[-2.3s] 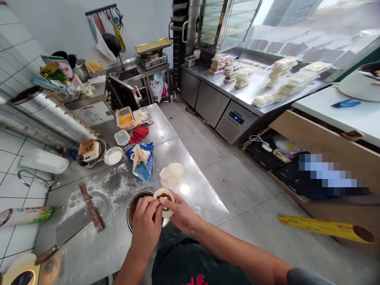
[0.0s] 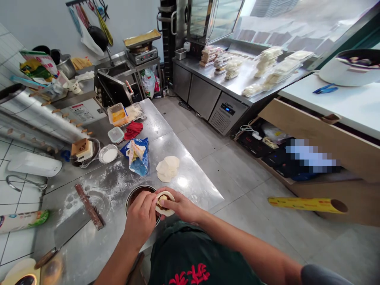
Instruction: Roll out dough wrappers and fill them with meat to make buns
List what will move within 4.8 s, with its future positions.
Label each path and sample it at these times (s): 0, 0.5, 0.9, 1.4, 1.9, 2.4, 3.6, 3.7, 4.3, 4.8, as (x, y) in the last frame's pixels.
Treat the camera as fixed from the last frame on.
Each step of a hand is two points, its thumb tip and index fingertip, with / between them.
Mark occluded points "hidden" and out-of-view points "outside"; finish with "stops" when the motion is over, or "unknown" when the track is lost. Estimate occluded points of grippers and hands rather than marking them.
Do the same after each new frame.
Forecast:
dough wrapper pleated into a bun: (164, 202) (166, 207) (169, 210) (168, 204) (169, 207) (170, 208) (170, 206) (170, 208) (171, 210) (173, 211)
left hand: (155, 200)/(160, 195) (161, 203)/(166, 196) (163, 206)/(168, 201) (160, 202)/(164, 195) (163, 204)/(169, 198) (165, 206)/(172, 197) (165, 205)/(171, 199) (166, 206)/(173, 197) (164, 207)/(172, 198) (164, 208)/(170, 203)

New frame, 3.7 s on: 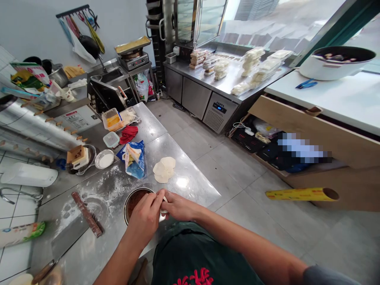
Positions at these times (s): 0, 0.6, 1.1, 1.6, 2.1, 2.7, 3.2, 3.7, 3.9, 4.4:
left hand: (159, 204)/(166, 195) (158, 205)/(165, 195) (158, 206)/(163, 200) (156, 206)/(164, 195) (155, 207)/(162, 197) (153, 209)/(159, 200) (151, 209)/(159, 201) (152, 212)/(160, 205) (152, 212)/(159, 205) (150, 218)/(156, 210)

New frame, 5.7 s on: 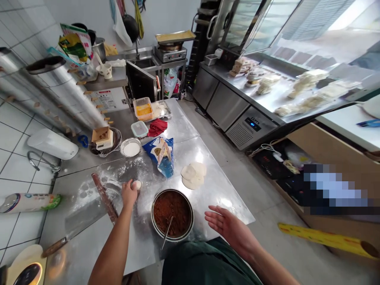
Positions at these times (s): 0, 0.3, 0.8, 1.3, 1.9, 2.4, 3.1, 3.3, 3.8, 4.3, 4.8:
round dough wrapper: (191, 173) (191, 173) (191, 173) (191, 173) (191, 176) (204, 220) (191, 225) (191, 226) (219, 214) (200, 216) (206, 214)
flat metal filling spatula: (167, 232) (167, 232) (167, 232) (173, 226) (169, 223) (166, 205) (166, 207) (166, 208) (166, 210) (175, 225) (173, 225)
left hand: (138, 183)/(135, 181) (141, 186)/(137, 179) (143, 189)/(139, 181) (170, 234)/(172, 233) (167, 228)/(166, 227) (164, 213)/(165, 209) (177, 211)/(179, 205) (182, 222)/(185, 218) (165, 221)/(166, 213) (172, 230)/(172, 224) (169, 231)/(169, 227)
right hand: (215, 207)/(209, 207) (216, 214)/(212, 213) (217, 219)/(213, 218) (214, 203)/(212, 202) (204, 173)/(201, 170) (227, 222)/(218, 219) (202, 236)/(198, 231) (202, 236)/(200, 231) (242, 226)/(226, 211) (240, 214)/(224, 217) (236, 203)/(231, 214)

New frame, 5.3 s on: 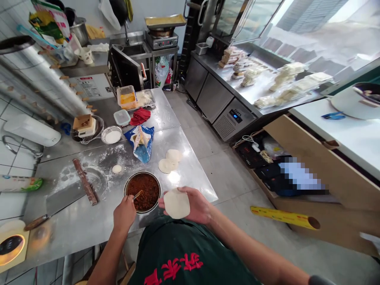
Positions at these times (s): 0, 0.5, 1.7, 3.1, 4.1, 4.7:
round dough wrapper: (176, 203) (184, 195) (166, 196) (152, 180) (164, 194) (164, 195)
flat metal filling spatula: (137, 196) (133, 193) hidden (144, 186) hidden hidden
left hand: (131, 201)/(133, 198) (129, 197)/(131, 195) (145, 204)/(147, 204) (138, 199)/(145, 186) (137, 196)/(139, 189) (139, 193)/(141, 185)
right hand: (179, 188)/(169, 193) (184, 190)/(171, 186) (168, 184)/(161, 189) (158, 169)/(149, 169) (166, 186)/(160, 186) (166, 186)/(160, 187)

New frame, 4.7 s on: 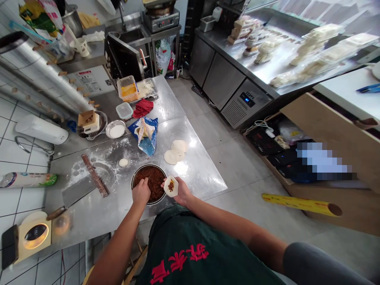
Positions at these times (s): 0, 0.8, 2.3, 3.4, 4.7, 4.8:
round dough wrapper: (171, 187) (172, 186) (165, 173) (172, 185) (157, 173) (158, 172)
flat metal filling spatula: hidden (156, 192) (139, 180) (156, 187) (151, 182) (150, 177)
left hand: (146, 185)/(148, 178) (154, 192)/(158, 191) (134, 188)/(137, 180) (155, 191)/(159, 187) (145, 194)/(153, 180) (145, 193)/(152, 178)
right hand: (173, 178)/(167, 179) (175, 178)/(168, 178) (167, 165)/(161, 163) (175, 178)/(169, 177) (163, 162)/(155, 162) (164, 161)/(156, 162)

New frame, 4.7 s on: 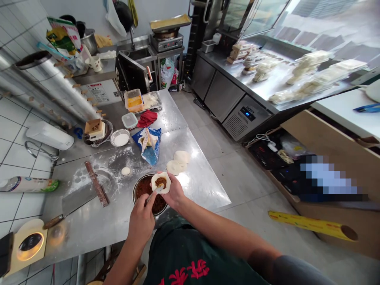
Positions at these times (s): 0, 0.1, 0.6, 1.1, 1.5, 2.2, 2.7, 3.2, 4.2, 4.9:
round dough wrapper: (161, 183) (162, 182) (178, 192) (176, 195) (176, 195) (176, 191) (162, 182) (164, 180) (180, 186) (181, 191)
flat metal filling spatula: (155, 192) (154, 186) (144, 190) hidden hidden (155, 197) (156, 187) (159, 185) (148, 196) (158, 205)
left hand: (148, 204)/(157, 189) (149, 202)/(156, 188) (140, 197)/(143, 191) (153, 201)/(156, 195) (158, 203)/(162, 198) (154, 199)/(154, 195) (150, 201)/(157, 187) (153, 200)/(159, 185) (143, 200)/(147, 195) (155, 207)/(160, 205)
right hand: (167, 172)/(160, 172) (168, 171)/(160, 172) (181, 183)/(173, 181) (180, 188)/(174, 186) (180, 189)/(174, 187) (178, 183)/(173, 181) (167, 172)/(161, 171) (172, 170)/(164, 169) (183, 178)/(175, 176) (184, 183)/(179, 181)

